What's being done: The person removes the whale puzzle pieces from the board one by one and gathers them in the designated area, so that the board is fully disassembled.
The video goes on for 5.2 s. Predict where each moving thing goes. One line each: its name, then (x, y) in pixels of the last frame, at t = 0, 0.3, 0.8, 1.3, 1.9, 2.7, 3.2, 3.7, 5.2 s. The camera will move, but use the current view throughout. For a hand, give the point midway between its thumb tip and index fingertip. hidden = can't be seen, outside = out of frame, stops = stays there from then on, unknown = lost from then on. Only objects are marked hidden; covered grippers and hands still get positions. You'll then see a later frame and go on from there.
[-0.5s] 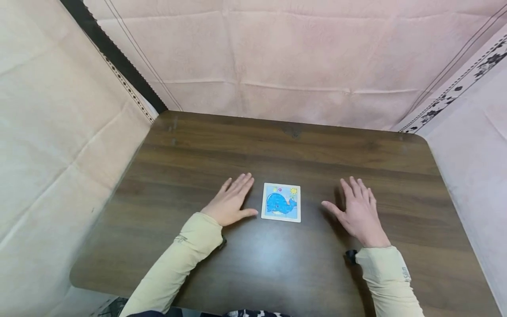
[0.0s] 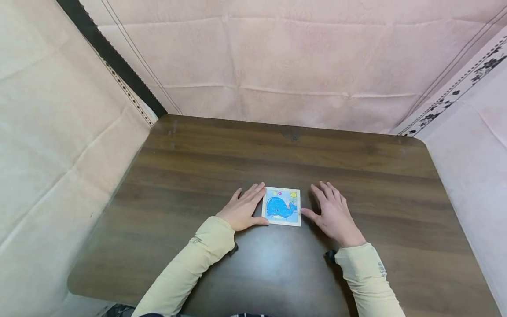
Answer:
right hand: (305, 199) (297, 201) (276, 200) (270, 197) stops

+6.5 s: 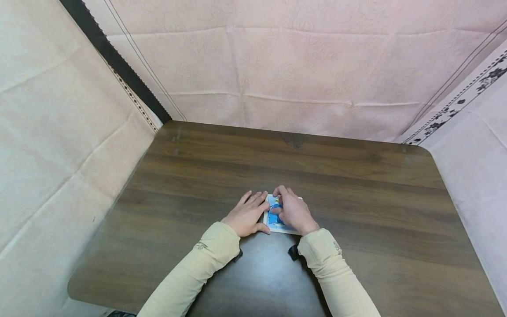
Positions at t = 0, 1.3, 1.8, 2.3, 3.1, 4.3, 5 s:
light blue corner puzzle piece: (273, 201) (329, 202) (335, 206) (336, 207) stops
left hand: (268, 222) (267, 212) stops
right hand: (271, 204) (329, 199) (335, 203) (336, 205) (335, 206) (336, 198) (292, 200)

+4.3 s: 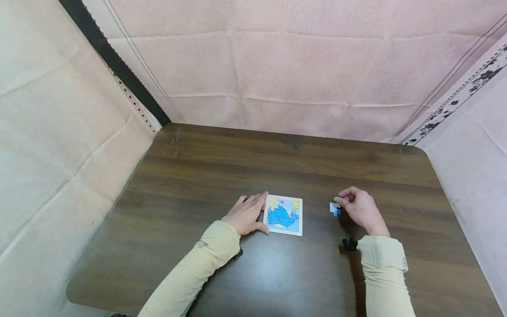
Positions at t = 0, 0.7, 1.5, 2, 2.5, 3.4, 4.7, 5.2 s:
right hand: (336, 198) (292, 201) (277, 210) stops

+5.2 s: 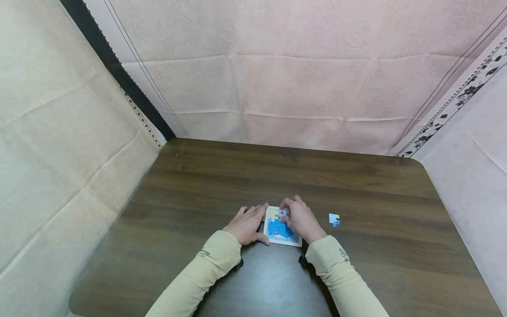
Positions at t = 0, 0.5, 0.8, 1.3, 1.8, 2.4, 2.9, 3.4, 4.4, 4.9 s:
puzzle piece with pink spot: (283, 213) (283, 213) (284, 214) (283, 214) (283, 214) (326, 211) (354, 220) stops
right hand: (278, 216) (280, 215) (281, 214) (282, 214) (283, 213) (326, 210) (358, 219) stops

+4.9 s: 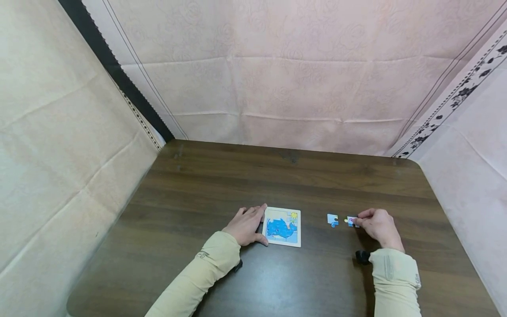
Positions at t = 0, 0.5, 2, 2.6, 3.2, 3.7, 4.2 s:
right hand: (356, 221) (355, 219) (290, 222) stops

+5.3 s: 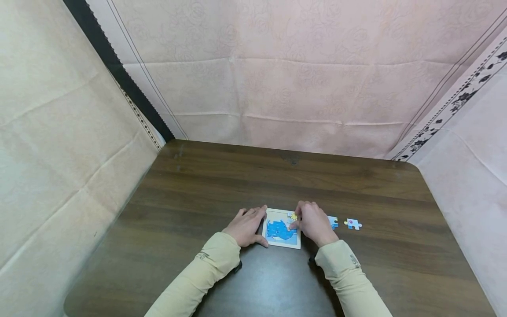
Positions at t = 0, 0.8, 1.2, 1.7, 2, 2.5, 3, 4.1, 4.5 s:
puzzle piece with yellow sun: (293, 217) (292, 217) (291, 217) (308, 218) (334, 216) (366, 221) (374, 225) stops
right hand: (291, 222) (289, 221) (289, 218) (307, 216) (334, 215) (365, 219) (374, 222) stops

